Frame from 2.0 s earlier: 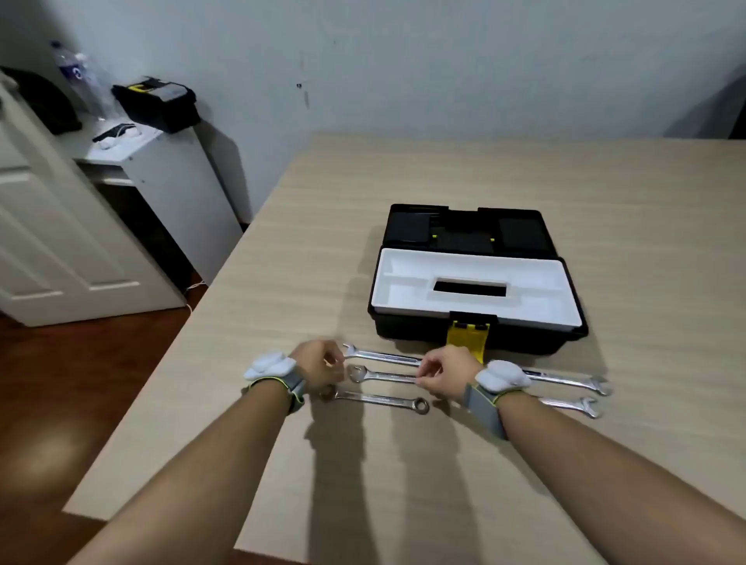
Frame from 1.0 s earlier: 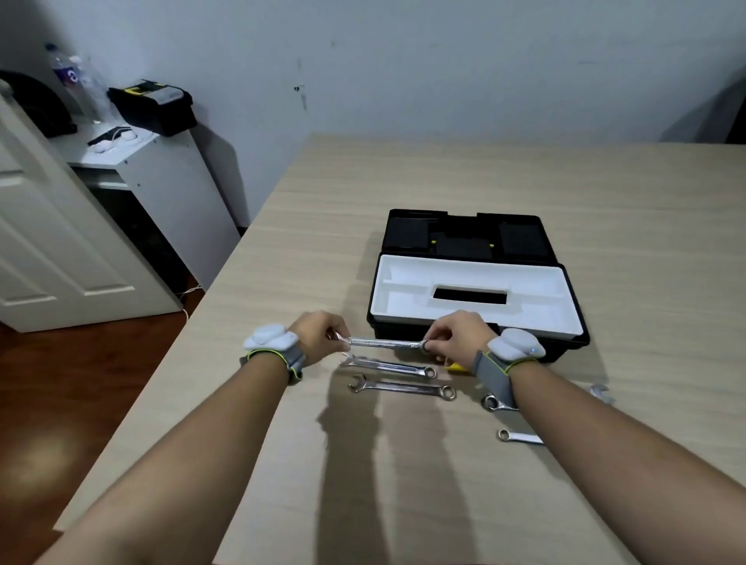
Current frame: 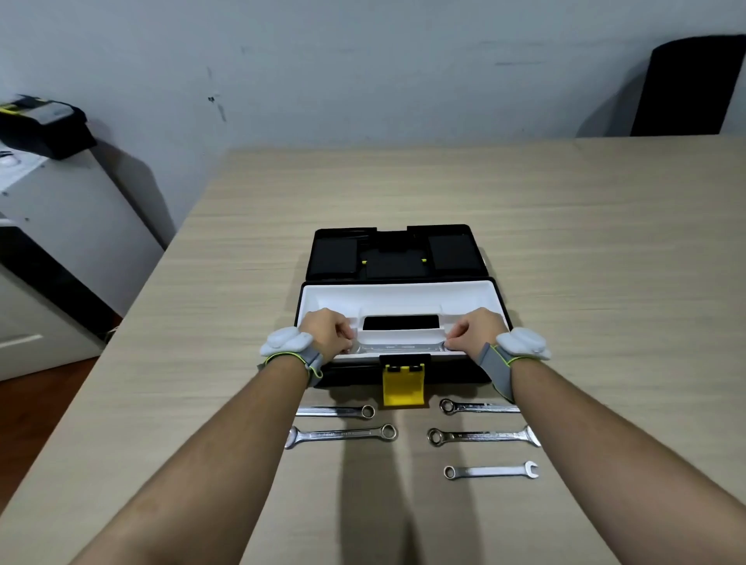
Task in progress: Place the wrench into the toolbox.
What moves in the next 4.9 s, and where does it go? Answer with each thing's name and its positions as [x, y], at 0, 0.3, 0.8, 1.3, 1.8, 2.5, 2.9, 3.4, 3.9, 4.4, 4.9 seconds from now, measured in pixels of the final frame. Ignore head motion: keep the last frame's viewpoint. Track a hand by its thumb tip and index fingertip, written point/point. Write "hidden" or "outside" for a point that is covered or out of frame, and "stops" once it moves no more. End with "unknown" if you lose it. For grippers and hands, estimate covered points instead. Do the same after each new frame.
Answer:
silver combination wrench: [340, 435] [340, 435] [340, 435] [341, 436] [336, 423] [399, 338] [396, 346] [402, 346] stops
left hand: [348, 343]/[351, 339] [334, 325]/[338, 325] [284, 384]/[282, 388] [290, 442]/[301, 426] [288, 436]/[291, 427] [343, 340]/[345, 336] [343, 345]/[347, 340] [347, 345]/[353, 341] [321, 316]/[320, 315] [278, 406]/[278, 396] [274, 427]/[287, 411]
right hand: [443, 343]/[448, 343] [445, 315]/[441, 320] [365, 403]/[371, 404] [390, 439]/[385, 425] [389, 419]/[387, 412] [446, 338]/[445, 331] [442, 344]/[442, 340] [450, 344]/[449, 341] [423, 307]/[421, 313] [360, 408]/[357, 406] [376, 416]/[368, 410]

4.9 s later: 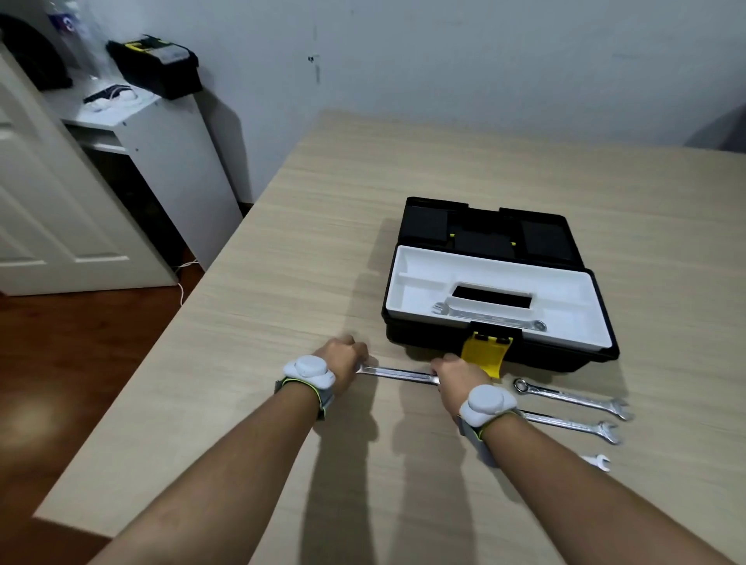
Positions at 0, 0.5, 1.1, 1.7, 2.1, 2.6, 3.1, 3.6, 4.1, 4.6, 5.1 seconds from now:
silver combination wrench: [397, 374] [397, 344] [502, 308] [488, 320] stops
silver combination wrench: [561, 423] [561, 423] [561, 423] [561, 423] [561, 423] [561, 423] [565, 424] [569, 421] [535, 288] [455, 269] [450, 275]
left hand: [351, 369]/[362, 358] [344, 341]/[354, 337] [450, 294]/[451, 292] [432, 304]/[439, 304] [436, 296]/[440, 290] [548, 318]/[543, 317] [511, 410]/[514, 406] [515, 411]/[514, 401] [480, 285]/[482, 284] [406, 268]/[415, 268] [404, 263]/[412, 268]
right hand: [448, 380]/[439, 373] [451, 343]/[439, 337] [553, 319]/[547, 319] [541, 322]/[534, 321] [552, 312]/[545, 316] [633, 340]/[620, 343] [618, 443]/[602, 433] [619, 431]/[608, 420] [589, 290]/[580, 288] [497, 271]/[494, 272] [500, 267]/[494, 277]

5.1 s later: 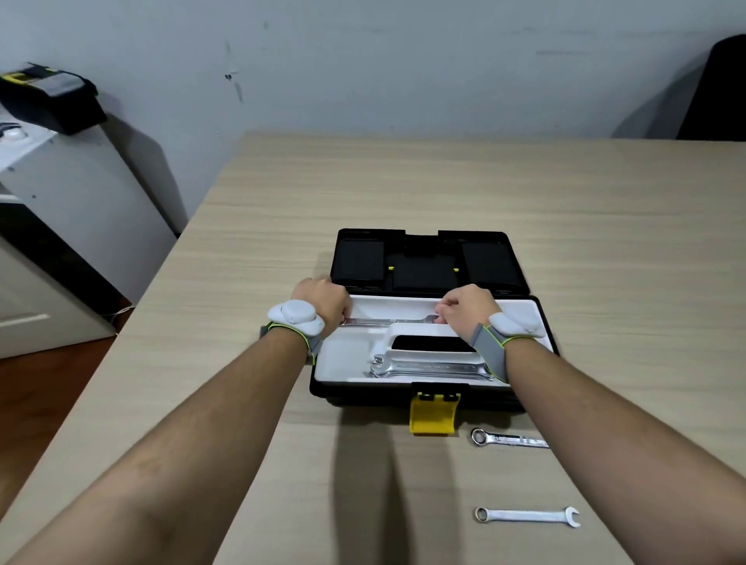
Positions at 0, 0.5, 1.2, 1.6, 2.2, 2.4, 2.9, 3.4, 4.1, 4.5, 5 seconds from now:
silver combination wrench: [523, 440] [523, 440] [539, 443] [536, 457] [567, 384] [500, 333] [391, 305] [391, 316] [391, 319] stops
left hand: [337, 312]/[347, 315] [398, 282]/[407, 288] [515, 439]/[516, 432] [482, 450]/[497, 432] [515, 371]/[516, 365] [443, 311]/[454, 312] [332, 310]/[350, 305] [350, 320]/[351, 317] [346, 315]/[354, 313] [373, 279]/[381, 283] [515, 420]/[510, 419]
right hand: [442, 305]/[436, 315] [498, 285]/[490, 297] [594, 445]/[579, 427] [578, 475]/[570, 456] [627, 403]/[613, 387] [564, 349]/[550, 334] [442, 304]/[435, 297] [437, 311]/[435, 310] [443, 302]/[435, 317] [484, 279]/[479, 299] [574, 422]/[600, 453]

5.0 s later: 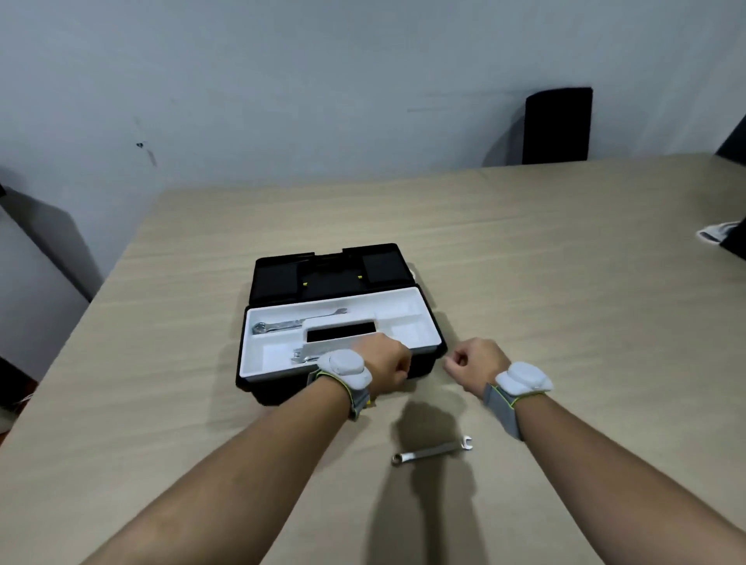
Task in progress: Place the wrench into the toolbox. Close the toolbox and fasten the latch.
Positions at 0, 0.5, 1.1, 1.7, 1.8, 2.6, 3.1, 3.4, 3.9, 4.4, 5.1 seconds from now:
small silver combination wrench: [432, 451] [430, 446] [416, 325] [382, 299] [380, 300] [382, 309] [382, 309] [382, 309] [382, 309] hidden hidden
black toolbox with yellow latch: [339, 326] [339, 326] [339, 326] [339, 326] [339, 326] [339, 326] [340, 323] [339, 317] [335, 307] [340, 337] [340, 343]
left hand: [402, 369]/[401, 371] [406, 454]/[401, 443] [384, 326]/[380, 321] [356, 302]/[353, 301] [354, 303]/[350, 303] [331, 270]/[331, 273] [266, 293]/[240, 296] [266, 288]/[248, 281] [260, 250]/[249, 225] [285, 323]/[301, 284] [279, 357]/[298, 323]
right hand: [446, 361]/[460, 375] [460, 439]/[451, 431] [445, 319]/[442, 315] [410, 298]/[407, 294] [407, 299]/[404, 296] [410, 258]/[412, 262] [410, 280]/[409, 270] [411, 278]/[414, 258] [390, 236]/[399, 211] [390, 315]/[374, 276] [396, 370]/[383, 329]

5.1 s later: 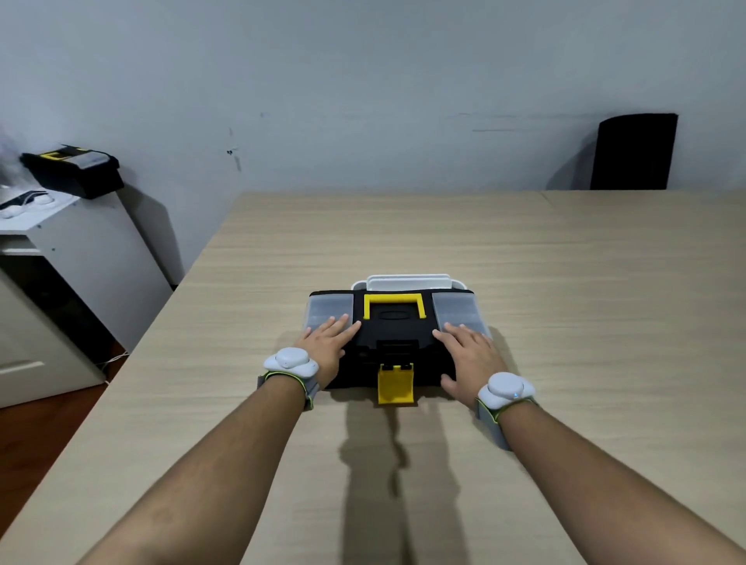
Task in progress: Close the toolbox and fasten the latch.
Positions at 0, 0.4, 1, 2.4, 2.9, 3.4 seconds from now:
left hand: [338, 346]/[358, 318] [338, 349]/[356, 319] [339, 350]/[357, 318] [351, 339]/[335, 304] [352, 339]/[334, 305] [352, 326]/[337, 298]
right hand: [444, 374]/[436, 333] [400, 421]/[392, 398] [383, 401]/[397, 387] [399, 365]/[407, 313] [399, 371]/[408, 315] [408, 340]/[416, 308]

